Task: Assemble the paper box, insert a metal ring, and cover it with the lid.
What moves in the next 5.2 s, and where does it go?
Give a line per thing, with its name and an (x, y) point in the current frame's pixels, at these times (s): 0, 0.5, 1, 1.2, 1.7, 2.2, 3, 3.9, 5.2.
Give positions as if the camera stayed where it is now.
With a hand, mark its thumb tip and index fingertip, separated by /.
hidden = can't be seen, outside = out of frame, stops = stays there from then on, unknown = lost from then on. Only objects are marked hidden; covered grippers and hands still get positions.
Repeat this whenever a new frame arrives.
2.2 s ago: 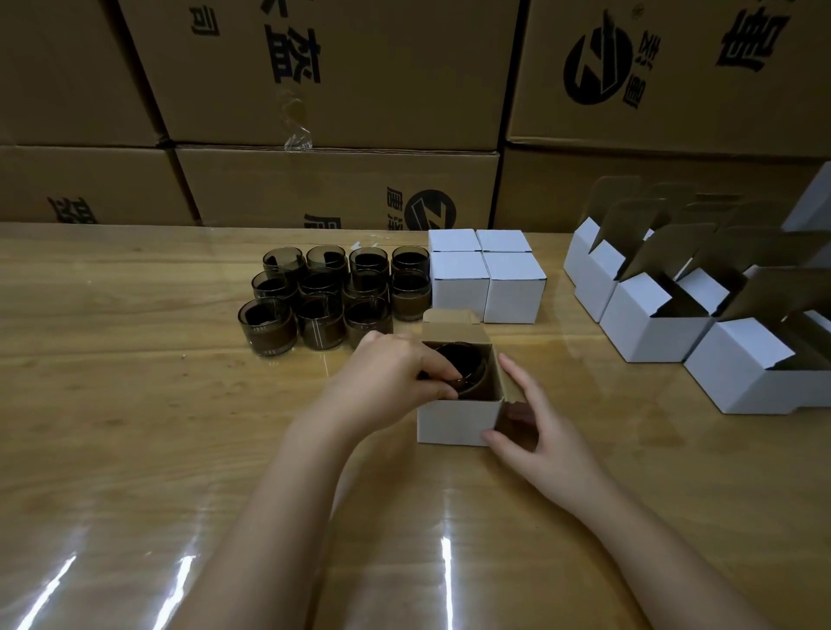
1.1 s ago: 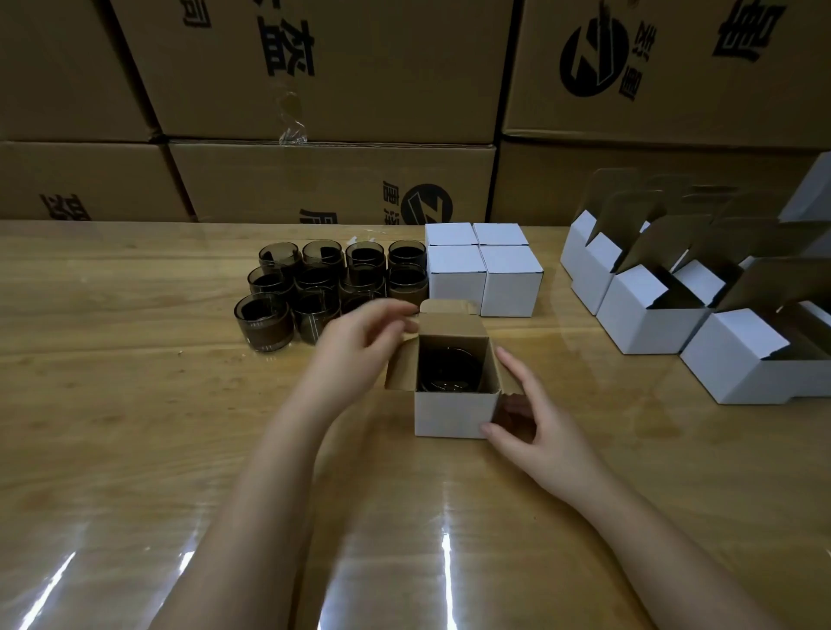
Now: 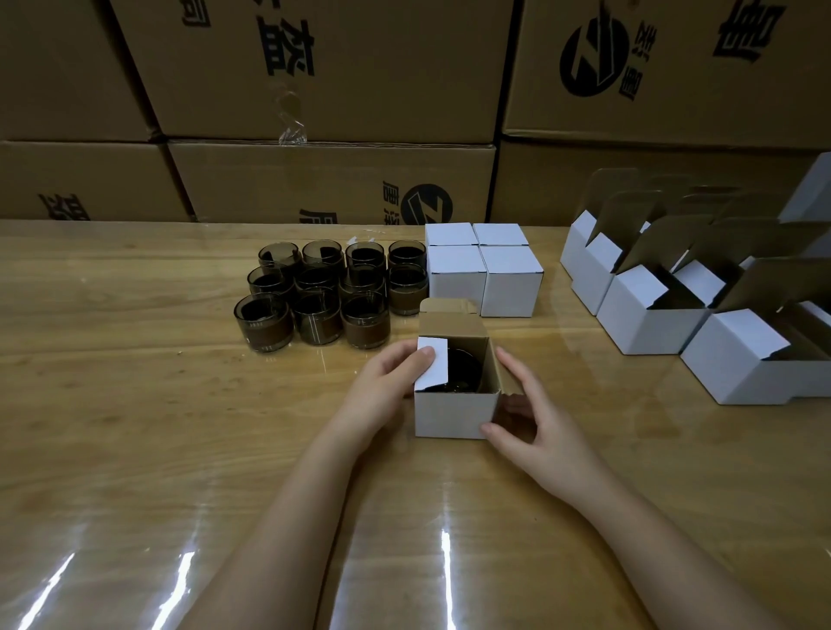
left hand: (431, 348)/(444, 345) (431, 347)/(443, 345) (428, 345)/(450, 337) (429, 345)/(444, 332) (429, 346)/(450, 339) (429, 348)/(449, 337) (428, 344)/(432, 312) (416, 359)/(449, 360) (465, 406)/(452, 359)
right hand: (478, 426)/(495, 342) (479, 424)/(533, 335) (479, 423)/(498, 358) (483, 422)/(496, 350) (483, 422)/(481, 366) (480, 421)/(479, 369) (481, 421)/(479, 371) (482, 424)/(499, 349) (486, 409)/(473, 372)

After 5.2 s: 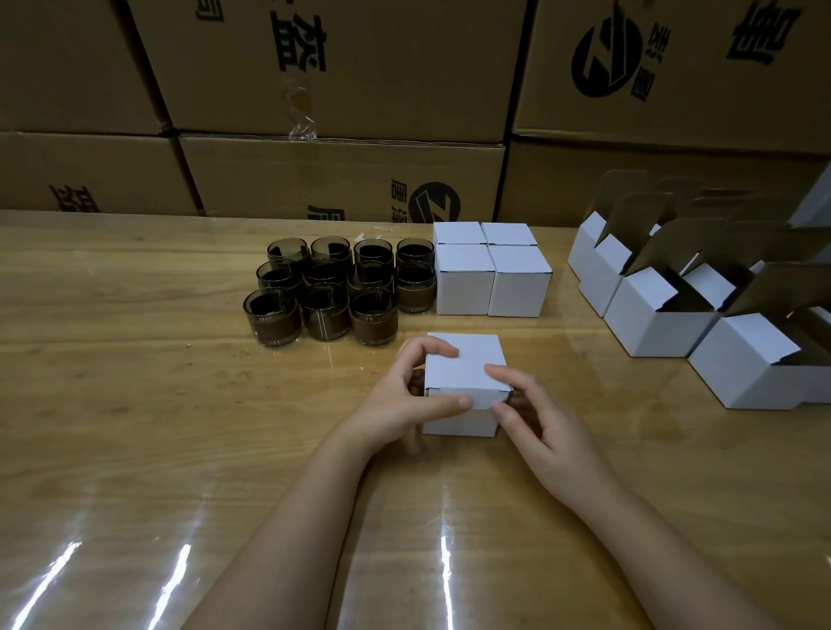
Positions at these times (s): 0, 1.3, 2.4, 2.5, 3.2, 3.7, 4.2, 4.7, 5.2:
left hand: (473, 404)/(461, 357) (473, 386)/(453, 329) (469, 380)/(453, 327) (456, 366)/(454, 328) (454, 376)/(451, 328) (454, 380)/(450, 328) (450, 381)/(451, 329) (455, 380)/(454, 324) (453, 379)/(472, 366)
right hand: (494, 407)/(482, 371) (496, 404)/(501, 352) (503, 407)/(491, 368) (502, 406)/(489, 368) (502, 406)/(487, 378) (503, 407)/(486, 383) (501, 408)/(483, 385) (502, 404)/(486, 376) (503, 404)/(489, 379)

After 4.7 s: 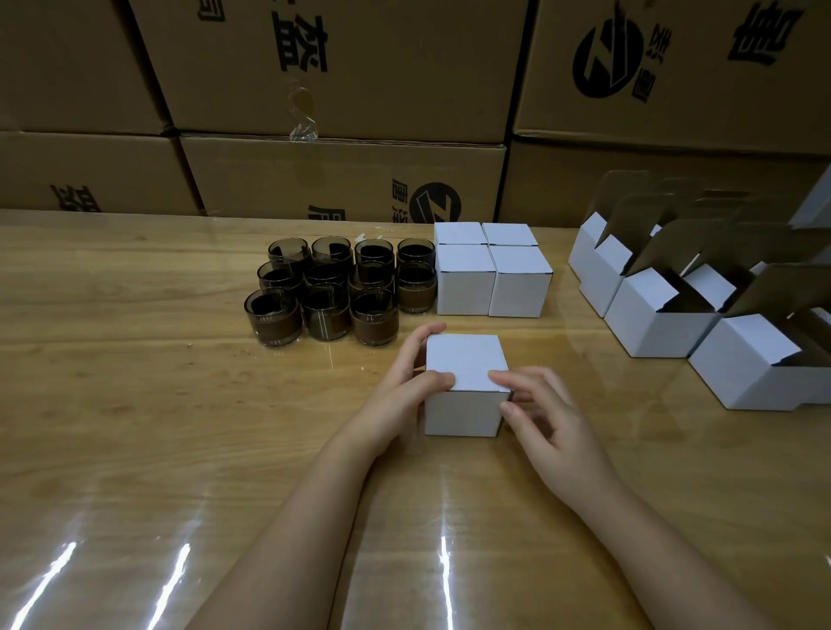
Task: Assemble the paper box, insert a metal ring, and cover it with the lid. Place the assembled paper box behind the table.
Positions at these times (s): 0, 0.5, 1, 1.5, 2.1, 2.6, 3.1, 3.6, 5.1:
white paper box: (465, 384) (466, 384) (466, 385) (471, 380) (464, 365) (466, 366) (474, 356) (475, 216) (468, 208)
left hand: (456, 381)/(455, 325) (453, 380)/(473, 367) (457, 371)/(473, 358) (474, 427)/(452, 317) (454, 402)/(436, 326) (445, 409)/(436, 345) (448, 391)/(441, 332) (461, 256)/(445, 200) (475, 317)/(488, 311)
right hand: (503, 405)/(487, 377) (504, 404)/(490, 380) (502, 406)/(494, 382) (501, 405)/(503, 362) (504, 404)/(495, 378) (505, 403)/(495, 372) (509, 398)/(514, 360) (510, 399)/(516, 349) (505, 402)/(494, 395)

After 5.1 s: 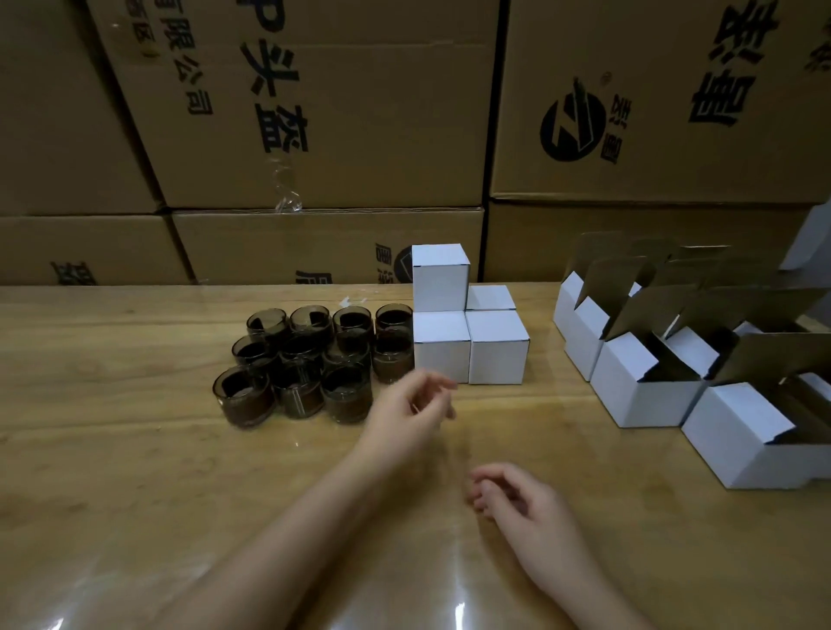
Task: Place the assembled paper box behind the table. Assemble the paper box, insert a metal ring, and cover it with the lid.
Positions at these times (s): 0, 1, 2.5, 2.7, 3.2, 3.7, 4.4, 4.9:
white paper box: (645, 378) (645, 378) (460, 456) (442, 468) (450, 475) (450, 481) stops
left hand: (445, 394)/(457, 389) (446, 495)/(461, 491) (434, 464)/(420, 427) (428, 477)/(392, 408) (449, 471)/(393, 407) (409, 461)/(418, 437) (366, 452)/(369, 421) (406, 454)/(400, 446)
right hand: (482, 487)/(467, 482) (505, 478)/(487, 476) (454, 470)/(442, 471) (409, 527)/(408, 539) (457, 457)/(485, 408) (452, 461)/(473, 420) (452, 470)/(476, 429) (452, 471)/(475, 428)

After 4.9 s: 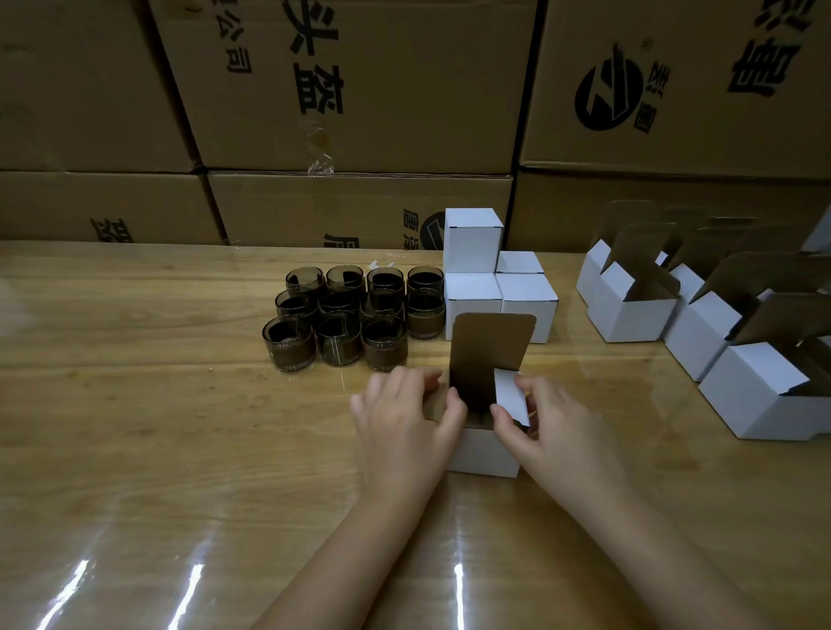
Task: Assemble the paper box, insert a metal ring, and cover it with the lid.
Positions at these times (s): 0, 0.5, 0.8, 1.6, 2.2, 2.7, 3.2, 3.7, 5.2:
left hand: (451, 389)/(443, 385) (453, 392)/(439, 367) (452, 396)/(447, 376) (452, 396)/(451, 391) (452, 396)/(451, 395) (451, 398)/(451, 393) (453, 396)/(459, 351) (450, 396)/(455, 343) (459, 412)/(454, 352)
right hand: (491, 406)/(509, 373) (490, 404)/(508, 371) (492, 404)/(508, 372) (546, 401)/(534, 385) (524, 397)/(535, 388) (518, 405)/(529, 387) (515, 412)/(521, 376) (511, 412)/(511, 352) (510, 422)/(511, 345)

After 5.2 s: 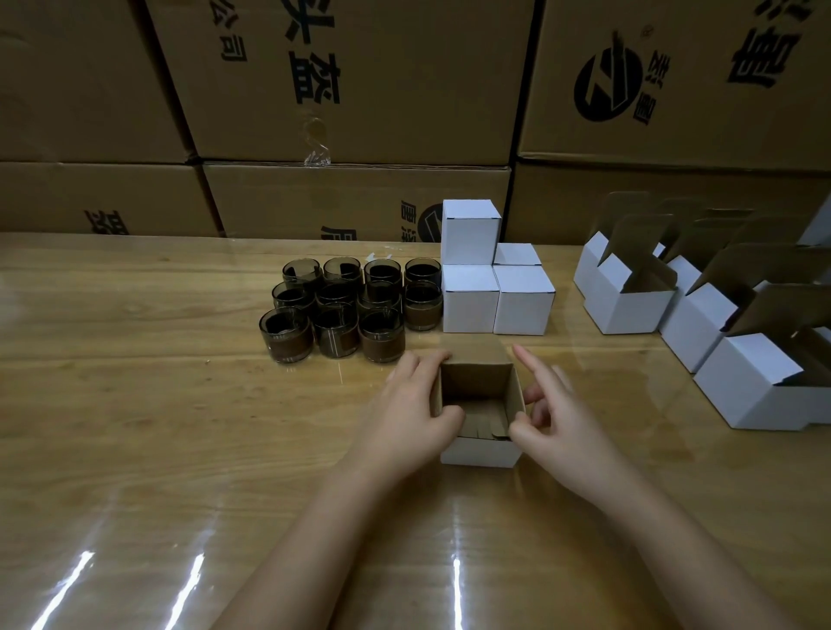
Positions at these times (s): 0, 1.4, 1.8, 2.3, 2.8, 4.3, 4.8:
dark cup-shaped ring with brown band: (382, 335) (382, 335) (382, 335) (382, 335) (384, 330) (480, 384) (473, 388)
left hand: (456, 402)/(451, 343) (500, 461)/(459, 363) (498, 453)/(431, 347) (391, 348)/(384, 323) (383, 344)/(382, 324) (472, 401)/(484, 396) (420, 340)/(437, 335)
right hand: (507, 413)/(508, 336) (476, 458)/(518, 351) (479, 444)/(521, 349) (502, 424)/(549, 341) (491, 433)/(533, 347) stops

